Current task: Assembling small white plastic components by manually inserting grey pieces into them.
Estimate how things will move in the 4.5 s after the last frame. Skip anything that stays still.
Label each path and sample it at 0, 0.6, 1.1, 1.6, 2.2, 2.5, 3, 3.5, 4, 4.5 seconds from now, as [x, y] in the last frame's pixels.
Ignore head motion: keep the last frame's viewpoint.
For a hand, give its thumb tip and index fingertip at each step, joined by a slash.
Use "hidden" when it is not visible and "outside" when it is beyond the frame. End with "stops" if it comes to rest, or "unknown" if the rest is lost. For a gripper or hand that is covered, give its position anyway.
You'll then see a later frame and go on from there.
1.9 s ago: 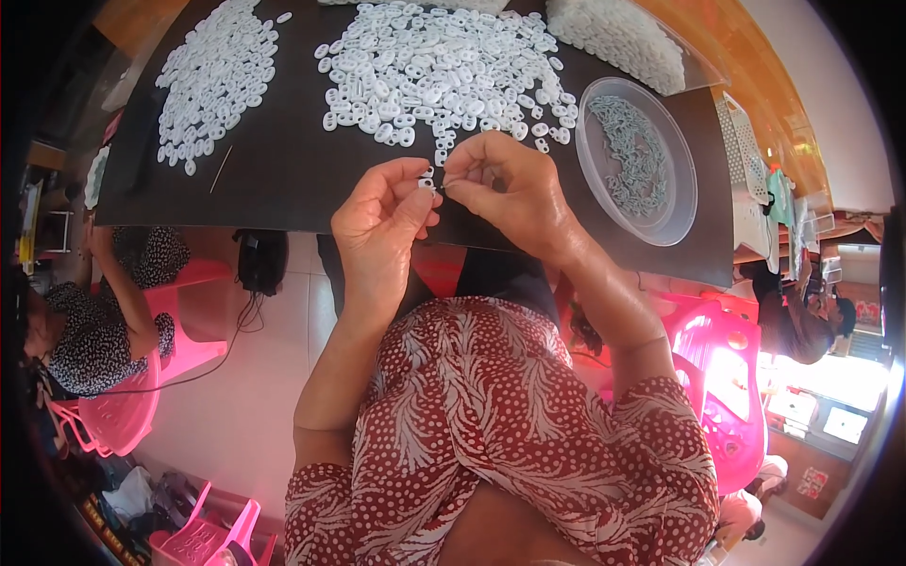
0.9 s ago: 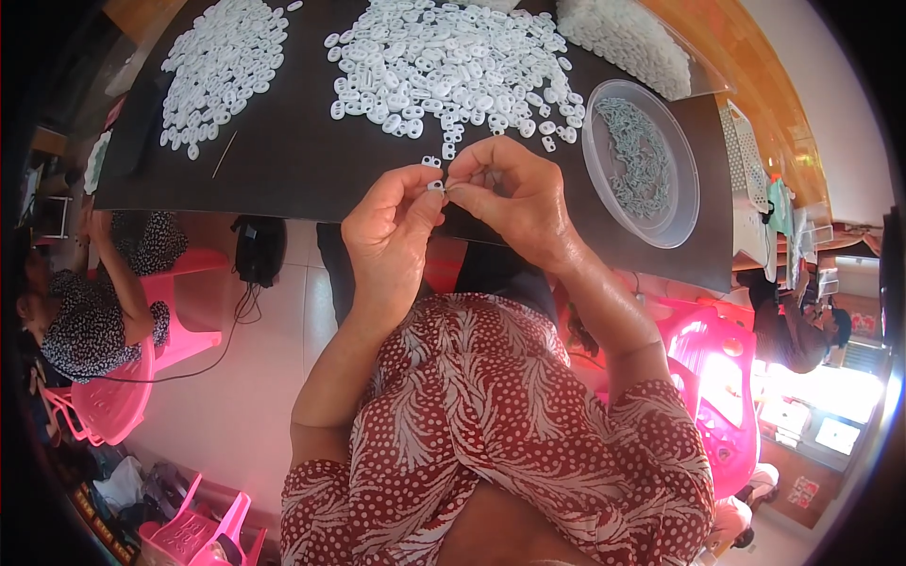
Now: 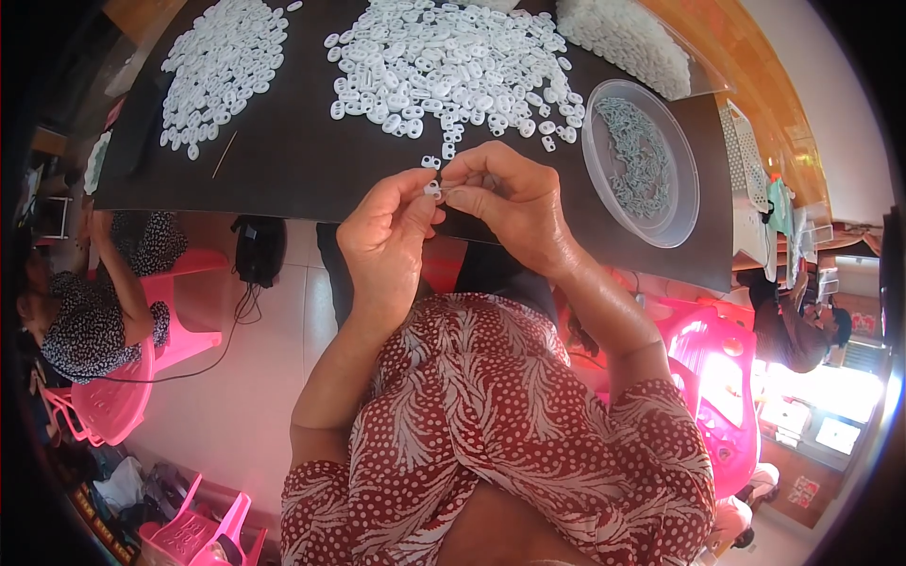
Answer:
white two-hole plastic insert: [432, 191] [432, 194] [429, 188] [427, 185] [423, 181] [423, 181] [426, 184] [428, 176] [421, 174] [420, 185]
small grey spring: [443, 191] [443, 188] [443, 186] [440, 183] [436, 179] [436, 179] [438, 182] [441, 173] [435, 174] [435, 181]
white oval plastic shell: hidden hidden hidden hidden [465, 139] [471, 155] [466, 165] [460, 176] [449, 182] [453, 172]
left hand: [430, 196]/[432, 175] [430, 197]/[434, 181] [427, 194]/[427, 170] [426, 192]/[425, 168] [425, 186]/[422, 165] [423, 188]/[421, 166] [424, 189]/[423, 168] [428, 181]/[427, 160] [421, 179]/[419, 160] [422, 191]/[417, 166]
right hand: [452, 195]/[450, 177] [452, 192]/[454, 189] [490, 108]/[487, 95] [485, 113]/[494, 108] [478, 134]/[483, 129] [500, 133]/[502, 126] [476, 154]/[482, 148] [470, 177]/[470, 162] [456, 180]/[453, 166] [466, 170]/[455, 157]

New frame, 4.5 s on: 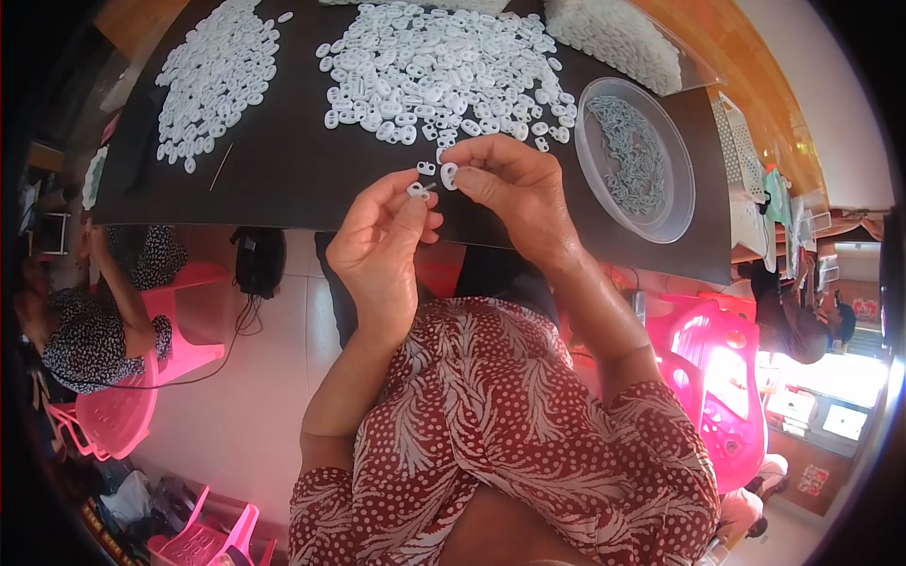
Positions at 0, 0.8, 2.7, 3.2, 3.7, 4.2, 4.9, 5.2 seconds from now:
white two-hole plastic insert: [416, 190] [420, 198] [450, 198] [445, 202] [441, 212] [435, 214] [431, 223] [429, 224]
white oval plastic shell: [449, 175] [437, 184] [448, 187] [444, 190] [437, 200] [433, 202] [427, 213] [426, 218]
left hand: [418, 195]/[413, 171] [420, 206]/[416, 181] [436, 196]/[438, 174] [432, 198]/[436, 176] [430, 210]/[428, 186] [419, 206]/[419, 179] [416, 225]/[415, 195] [414, 228]/[412, 199]
right hand: [461, 174]/[450, 161] [449, 179]/[437, 170] [459, 204]/[457, 169] [455, 214]/[454, 177] [448, 223]/[451, 184] [439, 223]/[444, 180] [429, 230]/[439, 196] [420, 235]/[435, 199]

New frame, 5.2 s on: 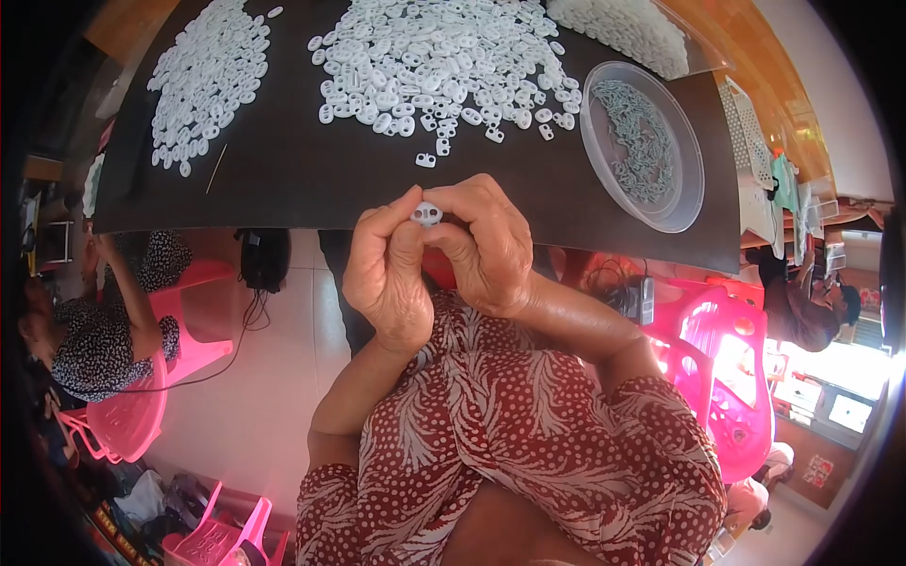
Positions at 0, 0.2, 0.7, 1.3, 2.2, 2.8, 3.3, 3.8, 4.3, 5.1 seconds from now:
white two-hole plastic insert: [425, 160] [425, 160] [425, 160] [439, 166] [460, 174] [452, 183] [446, 197] [438, 189] [449, 183] [446, 199]
small grey spring: hidden hidden hidden hidden hidden hidden hidden hidden [474, 180] [457, 197]
left hand: [414, 226]/[411, 195] [411, 225]/[412, 197] [414, 231]/[414, 201] [425, 178]/[428, 162] [450, 176]/[443, 165] [444, 169]/[445, 164] [444, 185]/[448, 179] [436, 185]/[439, 170] [452, 186]/[445, 160] [449, 205]/[442, 177]
right hand: [421, 231]/[435, 194] [418, 233]/[434, 197] [418, 234]/[432, 203] [649, 28]/[653, 21] [497, 163]/[494, 151] [537, 173]/[539, 164] [581, 98]/[582, 96] [603, 97]/[608, 99] [486, 184]/[486, 169] [464, 201]/[465, 185]

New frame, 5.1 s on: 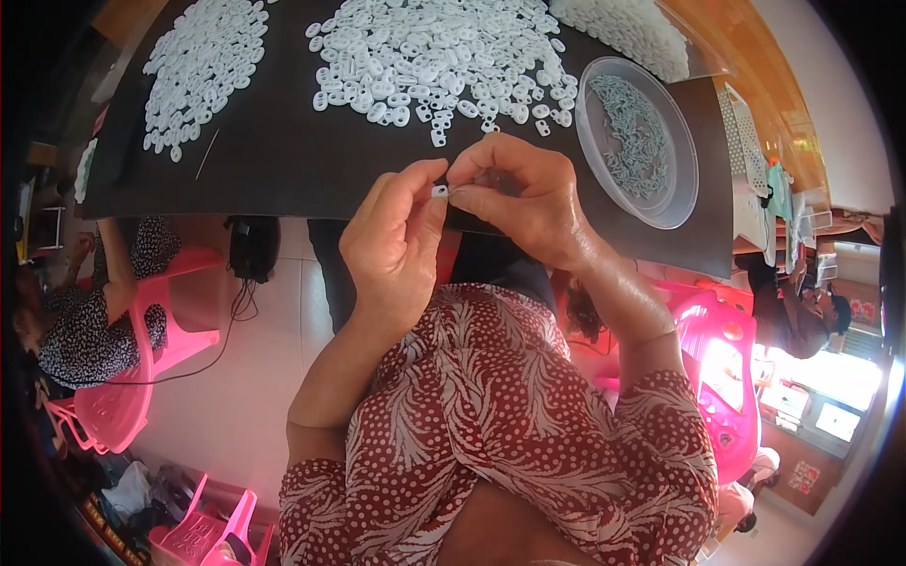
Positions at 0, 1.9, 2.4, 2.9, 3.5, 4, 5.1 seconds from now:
white two-hole plastic insert: [439, 191] [410, 177] [420, 179] [419, 178] [419, 182] hidden [431, 191]
small grey spring: [450, 190] [423, 173] [433, 173] [429, 172] hidden hidden hidden
white oval plastic shell: [467, 109] hidden [459, 146] [440, 159] [423, 171] [425, 173] [429, 178]
left hand: [442, 198]/[435, 168] [413, 181]/[409, 158] [419, 180]/[419, 162] [416, 180]/[416, 164] [419, 179]/[415, 167] [417, 182]/[414, 155] [413, 183]/[416, 156]
right hand: [457, 194]/[459, 177] [489, 117]/[482, 111] [469, 145]/[464, 137] [452, 153]/[446, 145] [439, 168]/[435, 160] [441, 183]/[435, 162] [436, 206]/[439, 167]

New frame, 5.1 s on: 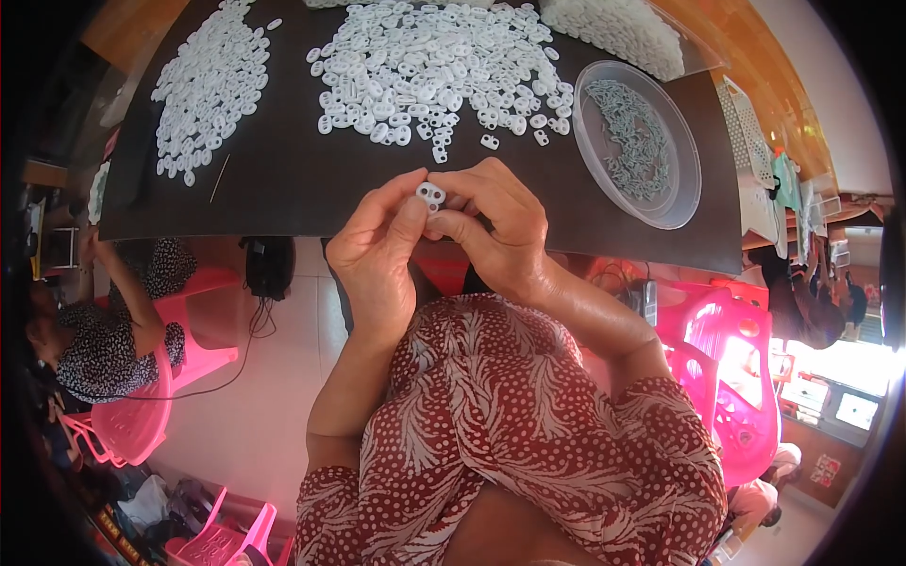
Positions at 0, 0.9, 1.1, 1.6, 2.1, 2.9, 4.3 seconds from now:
white two-hole plastic insert: [433, 207] [427, 223] [424, 224] [432, 222] [426, 215] hidden hidden
white oval plastic shell: [430, 194] [422, 211] [418, 212] [428, 209] [424, 205] [438, 216] hidden
left hand: [416, 200]/[416, 173] [411, 223]/[406, 199] [404, 223]/[402, 196] [420, 221]/[414, 190] [406, 223]/[407, 192] [424, 226]/[423, 202] [431, 161]/[425, 160]
right hand: [440, 220]/[439, 183] [429, 235]/[433, 193] [420, 241]/[427, 194] [428, 233]/[432, 190] [418, 221]/[433, 184] [431, 223]/[441, 194] [610, 76]/[611, 68]

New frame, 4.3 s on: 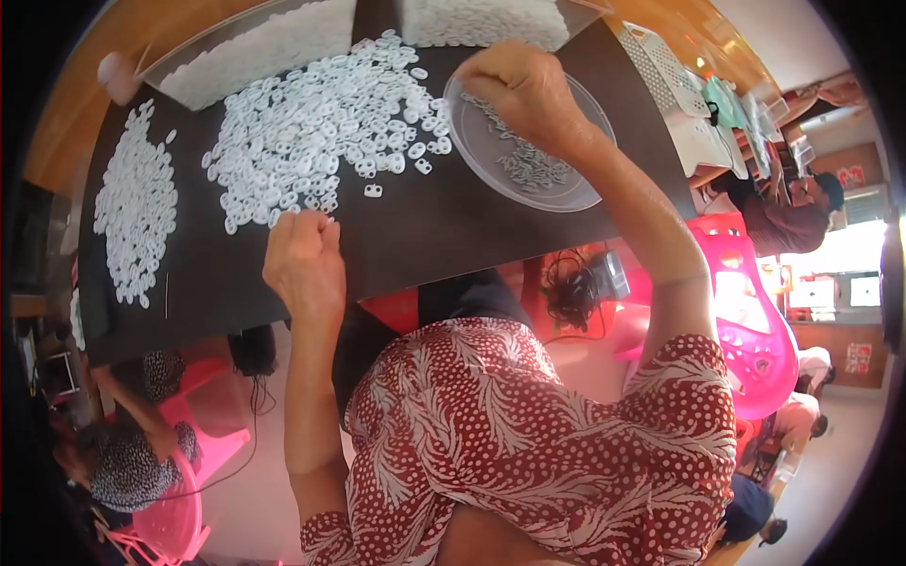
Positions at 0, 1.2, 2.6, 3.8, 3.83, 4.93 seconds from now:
white two-hole plastic insert: hidden [335, 253] [326, 269] [323, 271] [322, 271] [288, 274]
small grey spring: hidden hidden [341, 260] hidden hidden [303, 264]
left hand: [331, 226]/[323, 228] [336, 253]/[335, 250] [335, 272]/[324, 256] [331, 275]/[320, 261] [331, 275]/[320, 261] [296, 275]/[287, 259]
right hand: [470, 77]/[469, 68] [494, 118]/[494, 113] [350, 263]/[343, 247] [344, 262]/[342, 259] [344, 262]/[342, 259] [314, 211]/[307, 198]

